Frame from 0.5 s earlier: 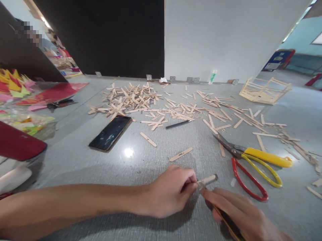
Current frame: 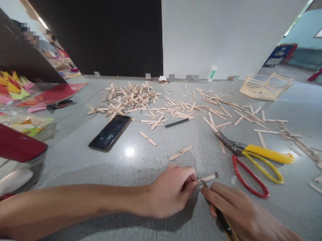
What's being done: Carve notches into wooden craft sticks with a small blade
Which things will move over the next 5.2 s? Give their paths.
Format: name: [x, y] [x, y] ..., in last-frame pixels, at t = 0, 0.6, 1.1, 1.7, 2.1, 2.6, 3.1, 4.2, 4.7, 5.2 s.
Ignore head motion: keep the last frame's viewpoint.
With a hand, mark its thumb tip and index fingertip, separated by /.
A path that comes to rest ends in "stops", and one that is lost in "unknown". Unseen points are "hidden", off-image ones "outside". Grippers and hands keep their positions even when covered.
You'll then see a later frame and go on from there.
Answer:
notched wooden craft stick: [204, 180] [204, 177] [203, 178] [202, 172] [198, 175] [198, 166] [204, 168] [209, 183] stops
black and yellow utility knife: [221, 216] [224, 214] [215, 219] [247, 209] [242, 212] [245, 211] hidden [232, 219] [233, 218] [234, 217]
left hand: [196, 185]/[192, 192] [196, 183]/[193, 191] [197, 185]/[193, 191] [202, 175]/[191, 184] [202, 174]/[187, 181] [206, 173]/[203, 159] [200, 171]/[200, 186] [199, 188]/[192, 202] [198, 184]/[194, 200] [199, 185]/[197, 200]
right hand: [223, 207]/[204, 204] [223, 212]/[203, 194] [216, 209]/[197, 201] [230, 191]/[221, 177] [225, 191]/[212, 179] [228, 197]/[220, 186] unknown

